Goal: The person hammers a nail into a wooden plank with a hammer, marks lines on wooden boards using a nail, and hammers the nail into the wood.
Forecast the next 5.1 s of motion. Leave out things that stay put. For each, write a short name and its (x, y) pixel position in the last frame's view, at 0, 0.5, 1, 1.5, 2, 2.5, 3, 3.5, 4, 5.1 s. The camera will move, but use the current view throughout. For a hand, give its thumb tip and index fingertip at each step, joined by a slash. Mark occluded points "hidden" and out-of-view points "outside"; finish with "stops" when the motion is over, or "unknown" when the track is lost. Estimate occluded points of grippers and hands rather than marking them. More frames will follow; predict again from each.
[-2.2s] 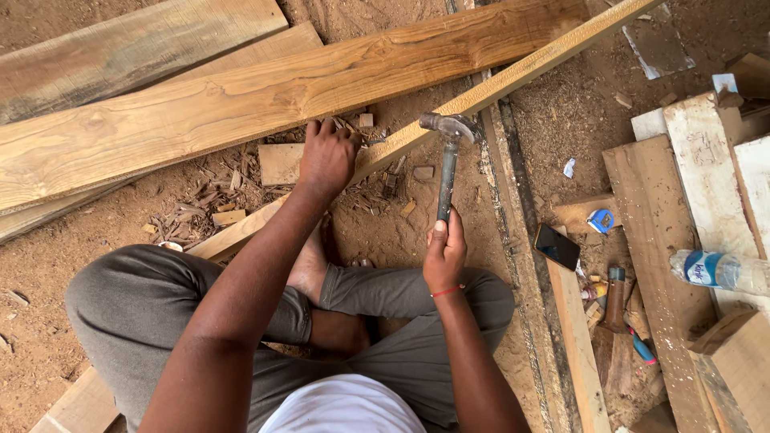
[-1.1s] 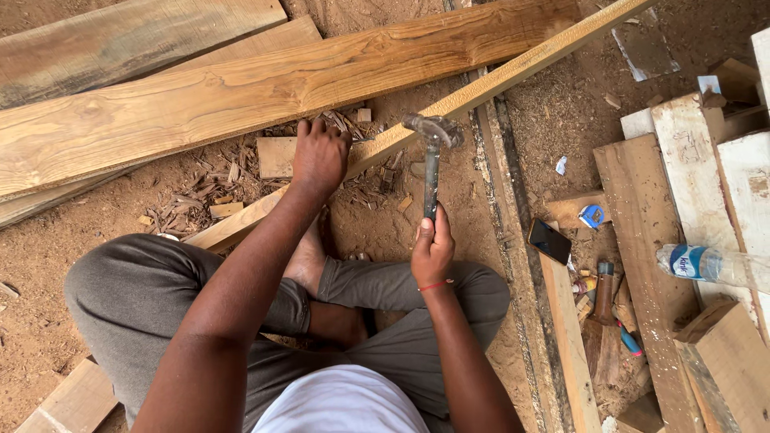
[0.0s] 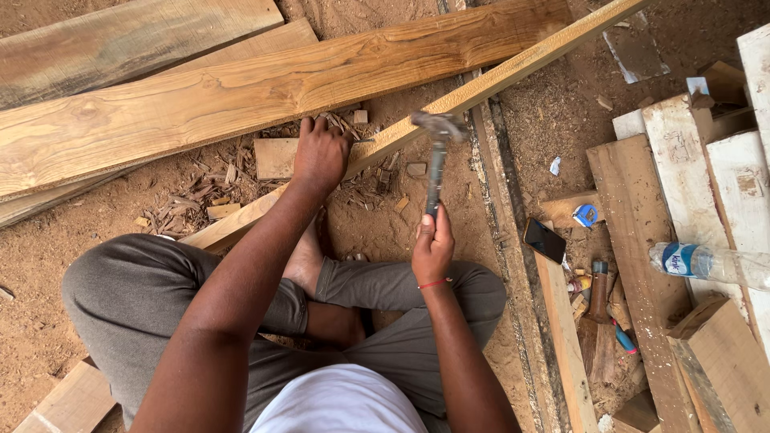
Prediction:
claw hammer: (437, 162) (407, 164) (427, 163) (417, 177) (394, 173) (410, 162) (399, 170) (377, 173) (407, 171) (371, 184)
long metal nail: (362, 141) (366, 144) (360, 144) (356, 152) (355, 150) (350, 148) (344, 151) (340, 156) (331, 156) (309, 170)
long narrow wooden plank: (416, 125) (419, 125) (419, 122) (424, 123) (422, 122) (430, 117) (420, 124) (415, 127) (407, 128) (410, 123)
left hand: (341, 149)/(336, 148) (345, 156)/(341, 147) (339, 154)/(333, 148) (336, 160)/(331, 152) (334, 157)/(332, 153) (325, 156)/(323, 157) (321, 160)/(318, 159) (316, 163)/(313, 163) (308, 162)/(303, 164) (293, 181)/(284, 180)
right hand: (425, 217)/(431, 199) (419, 215)/(424, 195) (427, 222)/(432, 203) (415, 224)/(427, 206) (406, 226)/(410, 205) (418, 220)/(417, 201) (404, 220)/(410, 202) (395, 219)/(400, 202) (409, 226)/(411, 209) (385, 230)/(388, 212)

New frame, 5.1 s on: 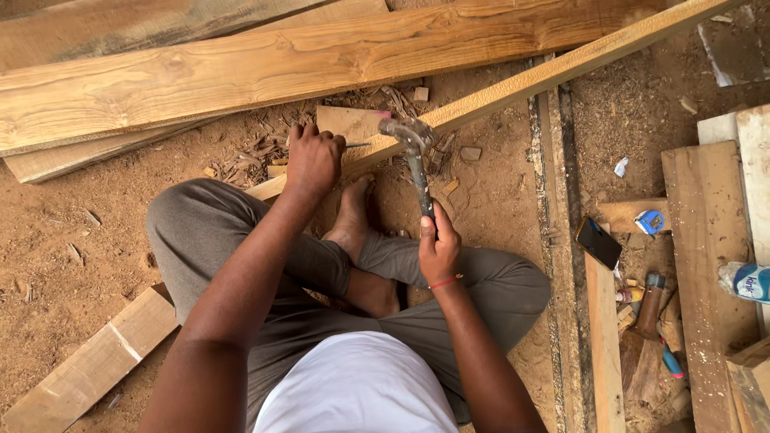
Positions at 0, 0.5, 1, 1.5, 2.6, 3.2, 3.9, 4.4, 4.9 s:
claw hammer: (417, 168) (399, 168) (413, 221) (374, 255) (360, 251) (362, 254) (363, 230) (395, 195) (387, 192)
long metal nail: (357, 146) (356, 152) (328, 134) (300, 115) hidden (357, 142) (316, 128) (317, 125) (307, 139)
long narrow wooden plank: (469, 108) (481, 111) (480, 113) (433, 135) stops
left hand: (340, 155)/(332, 153) (332, 156)/(330, 158) (305, 172)/(309, 165) (299, 134)/(309, 139) (360, 191)/(359, 183) (345, 161)/(355, 166) (310, 142)/(322, 146) (288, 152)/(296, 133) (288, 157)/(287, 147)
right hand: (425, 218)/(432, 199) (415, 215)/(422, 198) (413, 252)/(407, 250) (385, 277)/(380, 280) (363, 263)/(369, 272) (365, 270)/(371, 265) (379, 234)/(355, 236) (404, 239)/(385, 229) (393, 242)/(393, 219)

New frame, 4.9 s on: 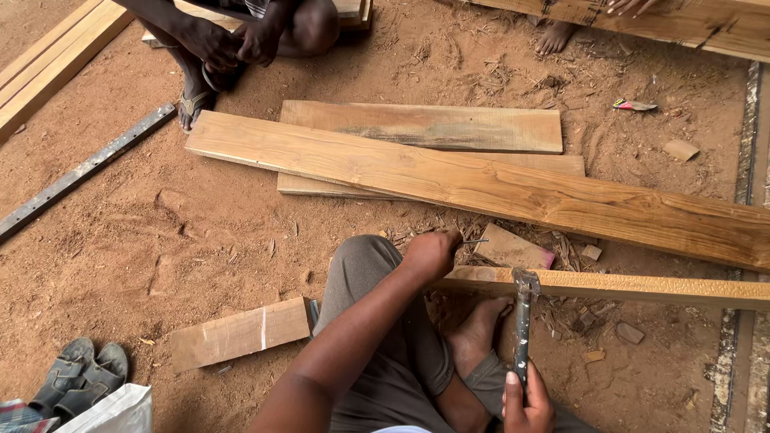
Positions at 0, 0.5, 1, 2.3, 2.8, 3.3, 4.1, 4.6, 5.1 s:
claw hammer: (522, 322) (540, 315) (514, 309) (579, 319) (559, 298) (580, 301) (522, 304) (515, 300) (540, 303)
long metal nail: (474, 242) (493, 240) (472, 262) (477, 264) (476, 260) (480, 261) (476, 270) stops
long narrow wooden plank: (602, 286) (602, 286) (589, 264) (597, 268) (599, 265) (615, 267) (611, 279) stops
left hand: (451, 247)/(455, 240) (464, 241)/(476, 232) (453, 273)/(448, 265) (456, 270)/(451, 268) (461, 273)/(455, 265) (466, 276)/(456, 266) (466, 278)/(457, 274) (455, 276)/(453, 273) (445, 275)/(448, 273)
right hand: (506, 373)/(515, 351) (513, 353)/(518, 337) (500, 355)/(522, 331) (536, 367)/(556, 342) (532, 352)/(547, 329) (547, 357)/(566, 335) (513, 348)/(525, 328) (511, 348)/(522, 326) (520, 352)/(536, 333)

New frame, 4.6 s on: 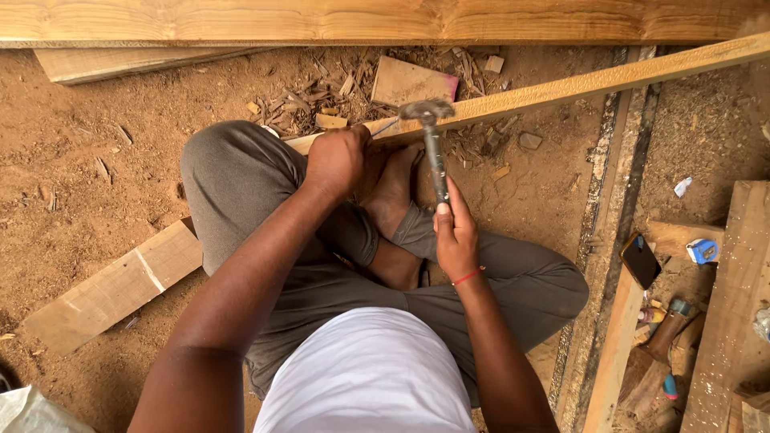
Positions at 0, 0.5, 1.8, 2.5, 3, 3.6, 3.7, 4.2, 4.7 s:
claw hammer: (434, 154) (460, 148) (414, 156) (485, 148) (440, 158) (427, 151) (450, 145) (465, 144) (472, 135)
long metal nail: (384, 127) (381, 129) (370, 137) (373, 126) (375, 131) (377, 128) (380, 125) (379, 117) (375, 113)
long narrow wooden plank: (532, 96) (535, 96) (533, 99) (540, 88) (542, 96) (537, 96) (536, 94) (532, 93) (541, 81)
left hand: (364, 147)/(360, 144) (352, 149)/(354, 145) (344, 158)/(343, 150) (352, 144)/(351, 141) (356, 147)/(355, 144) (361, 149)/(356, 144) (361, 147)/(356, 143) (356, 141)/(353, 135) (349, 138)/(348, 131)
right hand: (442, 207)/(447, 178) (450, 207)/(461, 180) (428, 202)/(437, 181) (460, 206)/(461, 177) (439, 204)/(449, 183) (441, 202)/(445, 182) (455, 204)/(455, 183) (461, 209)/(460, 187) (462, 204)/(458, 181)

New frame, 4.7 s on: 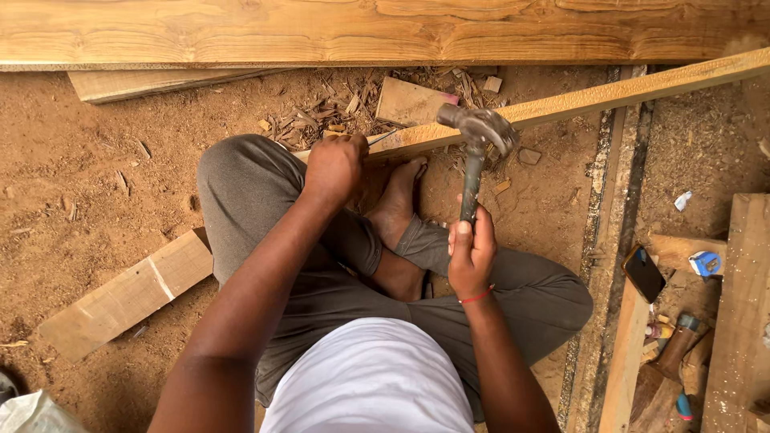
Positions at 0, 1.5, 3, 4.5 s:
claw hammer: (474, 159) (454, 169) (408, 181) (412, 160)
long metal nail: (383, 137) (376, 150) (370, 155) (366, 148)
left hand: (357, 160)/(357, 153) (357, 168)/(352, 163) (348, 172)/(345, 167) (347, 167)/(342, 163)
right hand: (464, 224)/(460, 202) (444, 214)/(448, 195) (417, 221)/(423, 214) (427, 211)/(430, 197)

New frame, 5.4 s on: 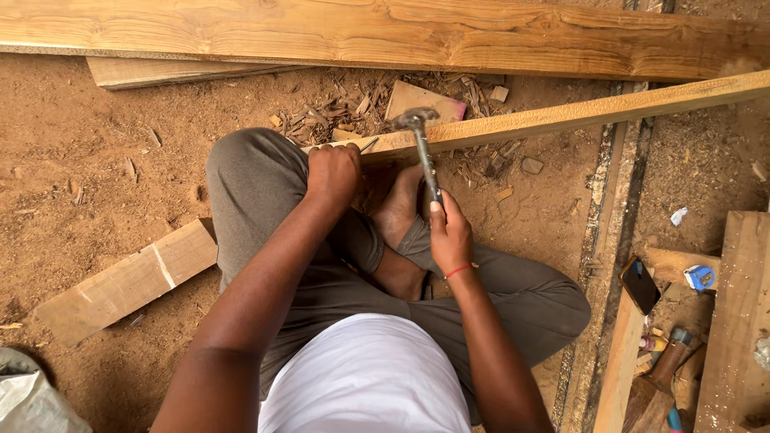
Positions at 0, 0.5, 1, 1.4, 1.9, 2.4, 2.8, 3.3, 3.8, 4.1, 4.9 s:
claw hammer: (425, 154) (437, 157) (434, 155) (425, 154) (439, 161) (445, 161) (440, 180) (420, 202) (449, 168) (452, 155) (402, 149)
long metal nail: (368, 146) (374, 146) (372, 141) (372, 141) (378, 142) (377, 144) (370, 149) (361, 160) (376, 159) (369, 143) (363, 125)
long narrow wooden plank: (539, 120) (535, 127) (527, 123) (531, 122) (534, 119) (532, 116) (533, 121) (519, 122) (519, 122) (519, 122) (510, 111)
left hand: (349, 164)/(345, 160) (350, 162)/(348, 161) (349, 161)/(347, 154) (345, 161)/(343, 155) (351, 163)/(349, 156) (349, 164)/(348, 157) (345, 166)/(345, 161) (360, 180)/(357, 179) (367, 174)/(363, 176) (342, 142)/(343, 140) (342, 138)/(341, 136)
right hand: (435, 204)/(439, 190) (443, 212)/(443, 195) (442, 216)/(441, 199) (433, 210)/(435, 191) (441, 218)/(448, 200) (447, 221)/(453, 202) (437, 228)/(438, 214) (419, 241)/(423, 222) (444, 221)/(463, 182) (442, 210)/(461, 173) (413, 201)/(421, 166)

